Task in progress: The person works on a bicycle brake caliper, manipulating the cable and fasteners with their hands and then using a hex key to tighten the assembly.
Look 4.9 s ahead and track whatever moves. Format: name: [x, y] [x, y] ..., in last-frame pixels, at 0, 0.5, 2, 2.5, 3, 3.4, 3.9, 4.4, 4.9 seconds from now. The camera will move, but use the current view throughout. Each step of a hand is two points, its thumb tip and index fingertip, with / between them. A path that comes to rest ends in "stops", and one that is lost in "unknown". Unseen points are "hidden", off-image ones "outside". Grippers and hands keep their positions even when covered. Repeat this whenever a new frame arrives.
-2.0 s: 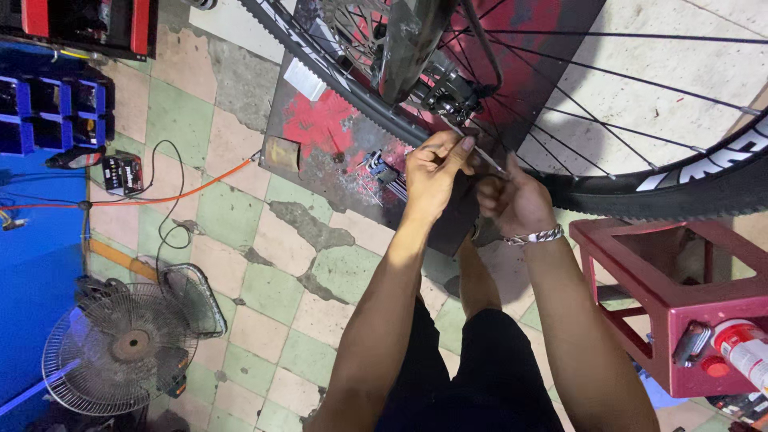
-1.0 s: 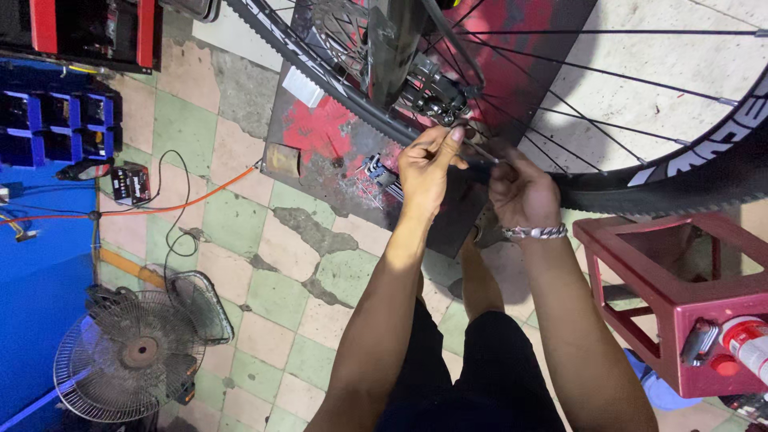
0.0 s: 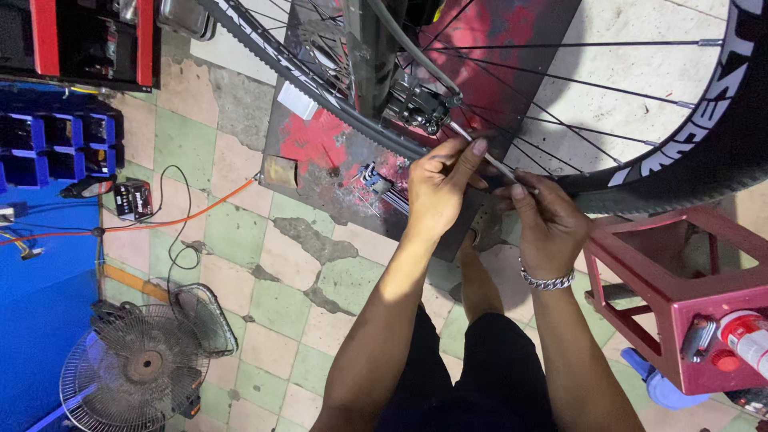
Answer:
long silver hex key: [492, 160] [496, 154] [483, 161] [476, 158] [481, 156] [474, 156] [476, 156] [484, 157] [369, 210]
left hand: [482, 145]/[489, 138] [487, 142]/[486, 147] [457, 139]/[464, 147] [453, 136]/[457, 136] [455, 134]/[459, 136] [454, 134]/[457, 135] [451, 136]/[454, 137] [480, 141]/[484, 150] [366, 189]/[357, 191]
right hand: [522, 187]/[519, 175] [536, 182]/[541, 159] [526, 183]/[499, 208] [511, 177]/[496, 180] [518, 175]/[521, 173] [507, 173]/[491, 192] [508, 176]/[497, 185] [529, 174]/[526, 202] [486, 247]/[480, 249]

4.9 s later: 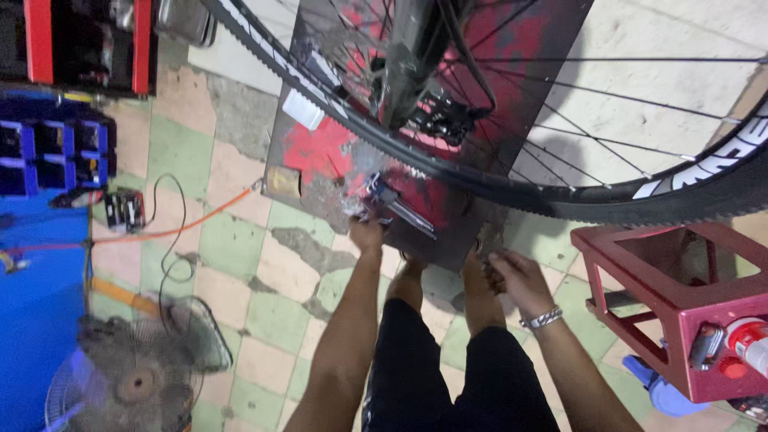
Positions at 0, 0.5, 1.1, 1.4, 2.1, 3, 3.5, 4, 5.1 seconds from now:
orange and black bicycle: [414, 60] [414, 60] [414, 60] [414, 60] hidden hidden hidden hidden outside
left hand: [371, 200]/[362, 202] [391, 190]/[396, 188] [416, 83]/[421, 79] unknown
right hand: [494, 257]/[488, 259] [482, 193]/[496, 171] [472, 42]/outside unknown

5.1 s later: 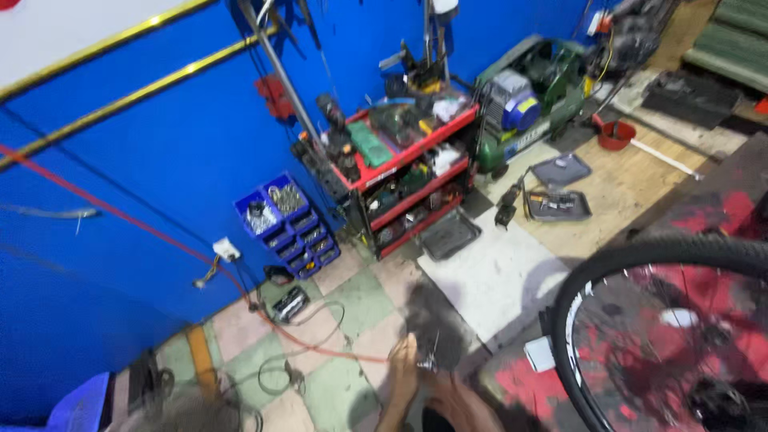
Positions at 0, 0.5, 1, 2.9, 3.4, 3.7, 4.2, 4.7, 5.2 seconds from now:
orange and black bicycle: [684, 348] [684, 348] [684, 348] [684, 348] [684, 348] outside outside outside outside
left hand: [416, 340]/[420, 334] [417, 253]/[417, 250] [435, 71]/[433, 70] outside unknown
right hand: [455, 373]/[427, 365] [440, 259]/[435, 257] [468, 156]/[466, 154] outside unknown

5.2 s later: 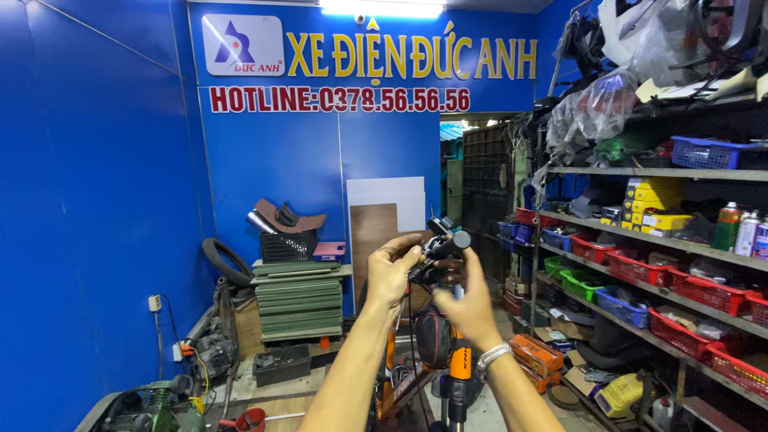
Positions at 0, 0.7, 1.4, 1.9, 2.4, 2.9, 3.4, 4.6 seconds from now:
orange and black bicycle: [438, 342] [429, 341] [419, 342] [418, 346] [422, 345] [442, 347] stops
left hand: [419, 249]/[421, 236] [403, 248]/[401, 238] [416, 254]/[413, 246] [422, 256]/[416, 247] [425, 254]/[419, 243] [432, 248]/[426, 238] [431, 247]/[431, 243] [407, 246]/[409, 243]
right hand: [434, 279]/[456, 241] [432, 258]/[452, 239] [429, 263]/[443, 250] [425, 272]/[437, 255] [457, 254]/[449, 242] [460, 236]/[445, 238] [454, 238]/[443, 236] [438, 237]/[435, 243]

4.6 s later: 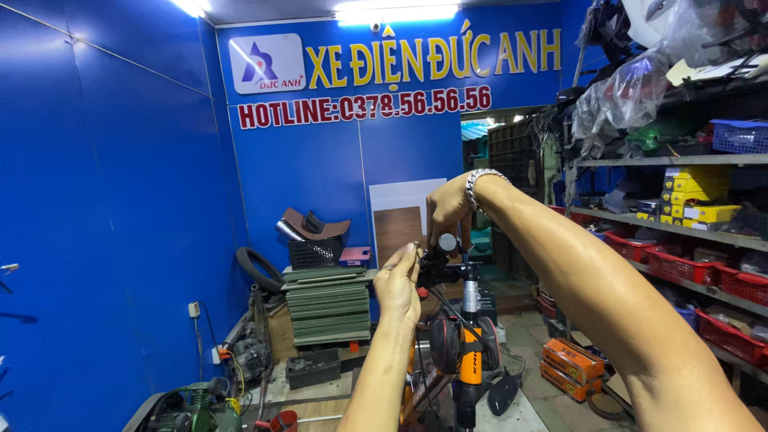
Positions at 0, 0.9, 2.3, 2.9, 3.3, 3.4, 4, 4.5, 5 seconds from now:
orange and black bicycle: [450, 348] [455, 332] [455, 336] [448, 324] [451, 331] [450, 334] [439, 341] [432, 339] [440, 343]
left hand: [410, 249]/[413, 246] [408, 244]/[410, 241] [418, 243]/[417, 240] [421, 244]/[419, 236] [425, 244]/[425, 237] [425, 244]/[425, 237] [427, 243]/[426, 236] [427, 243]/[429, 237] [432, 242]/[433, 234]
right hand: [436, 239]/[436, 245] [427, 241]/[430, 250] [424, 242]/[427, 249] [443, 240]/[428, 248] [430, 240]/[433, 242] [432, 237]/[432, 240] [421, 279]/[441, 243] [427, 269]/[448, 243] [432, 267]/[452, 242]

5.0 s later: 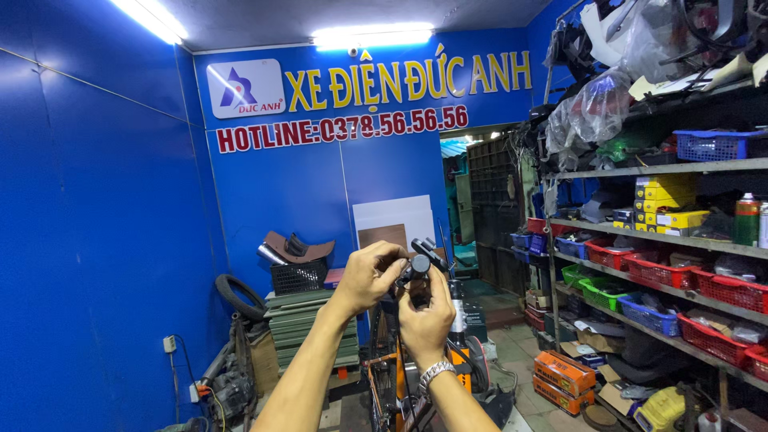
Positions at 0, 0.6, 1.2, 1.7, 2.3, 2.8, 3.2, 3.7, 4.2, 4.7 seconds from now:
orange and black bicycle: [414, 366] [423, 368] [421, 370] [412, 372] [425, 385] outside stops
left hand: [403, 262]/[404, 253] [429, 260]/[436, 250] [395, 277]/[404, 264] [386, 292]/[389, 276] [389, 290]/[390, 274] [365, 336]/[359, 318] outside outside outside outside
right hand: [405, 286]/[423, 260] [422, 283]/[426, 265] [427, 264]/[425, 258] [420, 272]/[422, 268] [415, 301]/[412, 288] [442, 336]/[445, 317] outside outside outside outside

